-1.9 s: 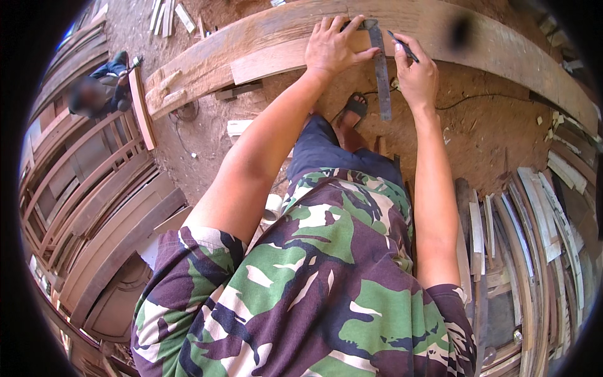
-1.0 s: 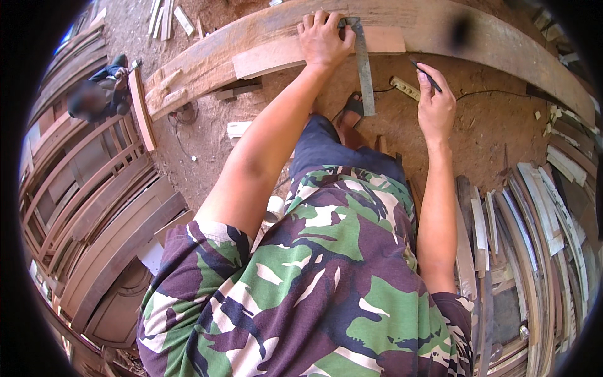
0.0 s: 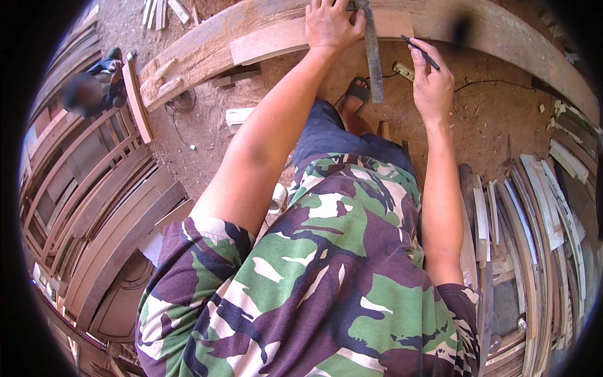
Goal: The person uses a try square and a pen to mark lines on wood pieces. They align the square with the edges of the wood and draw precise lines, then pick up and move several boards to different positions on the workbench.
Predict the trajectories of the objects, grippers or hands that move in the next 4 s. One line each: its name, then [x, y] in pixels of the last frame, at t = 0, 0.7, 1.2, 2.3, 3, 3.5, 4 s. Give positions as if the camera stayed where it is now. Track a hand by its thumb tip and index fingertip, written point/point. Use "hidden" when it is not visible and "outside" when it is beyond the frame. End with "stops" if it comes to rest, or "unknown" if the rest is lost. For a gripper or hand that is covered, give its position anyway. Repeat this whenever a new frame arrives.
metal try square: [371, 41] [372, 42] [370, 42] [368, 42] [368, 41] [373, 39] [448, 31]
black pen: [421, 53] [395, 41] [410, 42] [410, 50] [393, 43] [393, 75] [424, 91]
left hand: [360, 12]/[347, 2] [360, 12]/[347, 2] [359, 13]/[345, 0] [362, 18]/[348, 4] [363, 17]/outside [367, 23]/[351, 2] [347, 48]/[338, 13]
right hand: [415, 49]/[413, 41] [389, 40]/[386, 29] [405, 39]/[401, 28] [410, 49]/[404, 36] [388, 44]/[384, 36] [382, 67]/[379, 69] [438, 73]/[430, 76]

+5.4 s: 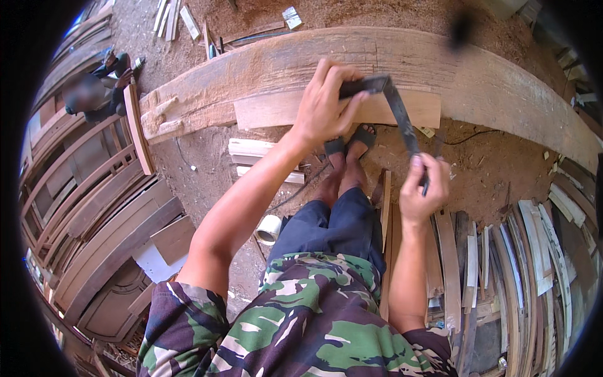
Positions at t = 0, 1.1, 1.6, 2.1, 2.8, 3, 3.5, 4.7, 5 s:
metal try square: [399, 111] [387, 88] [391, 87] [387, 85] [390, 85] [390, 86] stops
black pen: [430, 172] [446, 117] [449, 129] [436, 133] [417, 134] [415, 133] [420, 141] [418, 133] [414, 132]
left hand: [365, 98]/[359, 81] [362, 142]/[386, 122] [363, 143]/[383, 128] [364, 138]/[376, 130] [367, 137]/[378, 130] [369, 135]/[377, 130] [368, 135]/[382, 129] [365, 147]/[386, 128] [367, 147]/[389, 127]
right hand: [420, 156]/[421, 154] [433, 122]/[434, 103] [449, 133]/[446, 110] [432, 135]/[434, 119] [410, 135]/[412, 119] [408, 134]/[410, 118] [414, 136]/[412, 127] [411, 132]/[415, 116] [408, 130]/[409, 115]

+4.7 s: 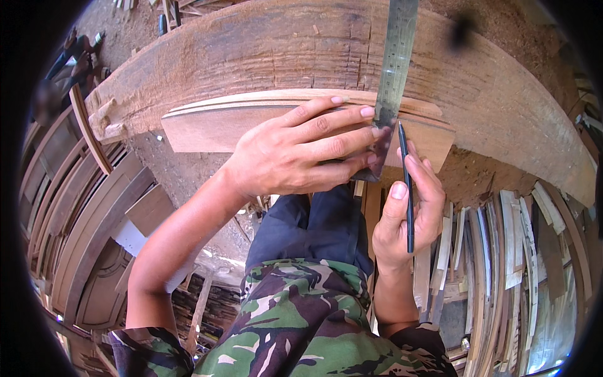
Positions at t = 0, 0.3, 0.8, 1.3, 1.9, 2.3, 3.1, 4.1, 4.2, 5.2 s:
metal try square: [389, 96] [388, 96] [385, 95] [412, 99] [413, 101] [415, 101] [423, 87] [377, 222] [376, 229] [399, 104]
black pen: [408, 187] [403, 184] [423, 204] [432, 198] [430, 192] [429, 182] [419, 63] [404, 250] [403, 257] [403, 151]
short grooved wooden board: [309, 131] [309, 131] [309, 131] [309, 131] [309, 131] [309, 131] [309, 131] [321, 96] [311, 98] [310, 108]
left hand: [333, 175]/[365, 159] [336, 175]/[369, 158] [334, 174]/[367, 157] [358, 181]/[395, 158] [356, 182]/[399, 159] [360, 180]/[400, 157] [376, 168]/[400, 147] [319, 59]/[228, 43] [332, 81]/[289, 6] [391, 59]/[385, 38]
right hand: [399, 182]/[410, 157] [395, 178]/[402, 155] [415, 192]/[420, 173] [425, 192]/[436, 171] [421, 184]/[433, 163] [420, 175]/[427, 158] [432, 106]/[410, 70] [399, 250]/[402, 245] [397, 253]/[399, 250] [393, 139]/[386, 128]

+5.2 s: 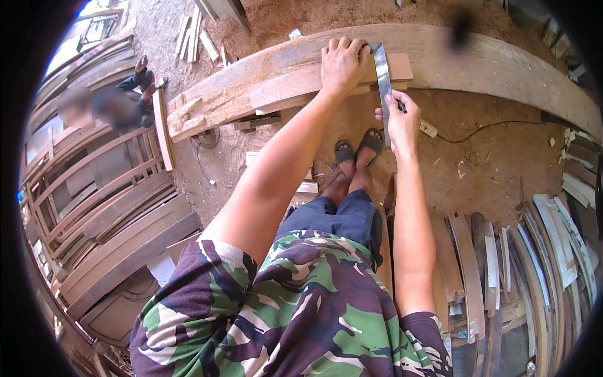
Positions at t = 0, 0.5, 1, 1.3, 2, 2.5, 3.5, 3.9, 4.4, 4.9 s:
metal try square: [383, 74] [389, 85] [389, 87] [388, 86] [389, 85] [389, 84] [394, 84] [393, 84] [404, 87] [415, 73]
black pen: [399, 104] [444, 143] [447, 139] [450, 122] [422, 84] [419, 97] [428, 98] [417, 91] [433, 112] hidden
left hand: [368, 49]/[363, 43] [382, 59]/[362, 47] [381, 58]/[364, 49] [382, 57]/[366, 48] [382, 59]/[365, 47] [384, 60]/[365, 46] [387, 65]/[369, 40] [387, 66]/[369, 42] [399, 79]/[378, 52] [397, 71]/[379, 44]
right hand: [387, 94]/[383, 93] [437, 133]/[437, 124] [442, 126]/[441, 117] [447, 112]/[445, 102] [414, 78]/[416, 76] [409, 91]/[410, 89] [420, 90]/[421, 87] [411, 87]/[410, 82] [425, 105]/[424, 102] [420, 105]/[416, 106]

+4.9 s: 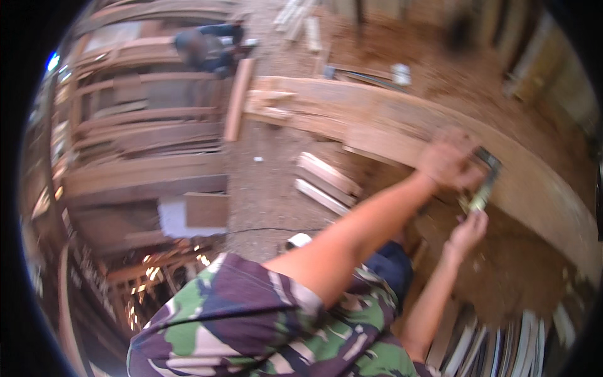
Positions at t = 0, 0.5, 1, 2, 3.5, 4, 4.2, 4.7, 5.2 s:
metal try square: [488, 183] [531, 230] [523, 222] [443, 149] [463, 159] stops
black pen: hidden hidden hidden [471, 221] [484, 197] [476, 196] [476, 196] [474, 194] [479, 200]
short grooved wooden board: [415, 154] [417, 159] [399, 147] [417, 159] stops
left hand: [476, 177]/[474, 144] [419, 179]/[442, 157] [431, 157]/[436, 149] [416, 186]/[434, 166] [431, 200]/[459, 184] stops
right hand: [478, 210]/[473, 207] [508, 255]/[502, 253] [500, 254]/[497, 248] [462, 217]/[467, 206] [483, 194]/[484, 185] [471, 193]/[476, 187] [470, 193]/[475, 186] [469, 193]/[472, 184] [474, 194]/[476, 190]

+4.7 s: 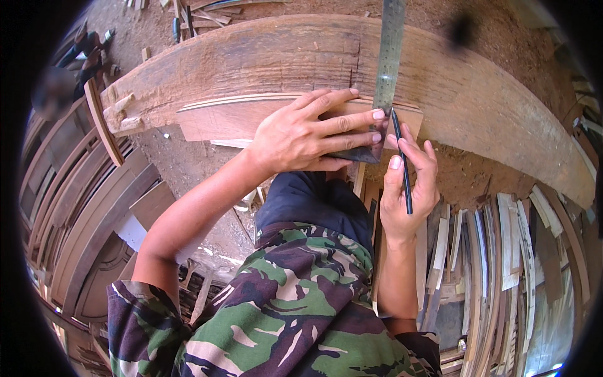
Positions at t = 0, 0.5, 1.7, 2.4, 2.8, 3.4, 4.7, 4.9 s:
metal try square: [384, 90] [385, 92] [390, 93] [396, 89] [394, 108] [446, 194] [440, 167] [430, 188]
black pen: [403, 160] [412, 171] [410, 171] [434, 163] hidden hidden hidden hidden
short grooved wooden board: [300, 123] [300, 123] [300, 123] [300, 123] [300, 123] [288, 103] [162, 165] [162, 156]
left hand: [340, 162]/[380, 137] [341, 162]/[383, 137] [338, 161]/[387, 136] [352, 151]/[390, 130] [362, 157]/[388, 142] [288, 103]/[305, 64] [162, 159]/[152, 135] [163, 147]/[157, 128]
right hand: [395, 158]/[398, 144] [403, 162]/[408, 152] [402, 162]/[403, 152] [426, 148]/[429, 144] [414, 152]/[400, 139] [430, 194]/[426, 192] [414, 157]/[417, 156] [397, 157]/[402, 157]

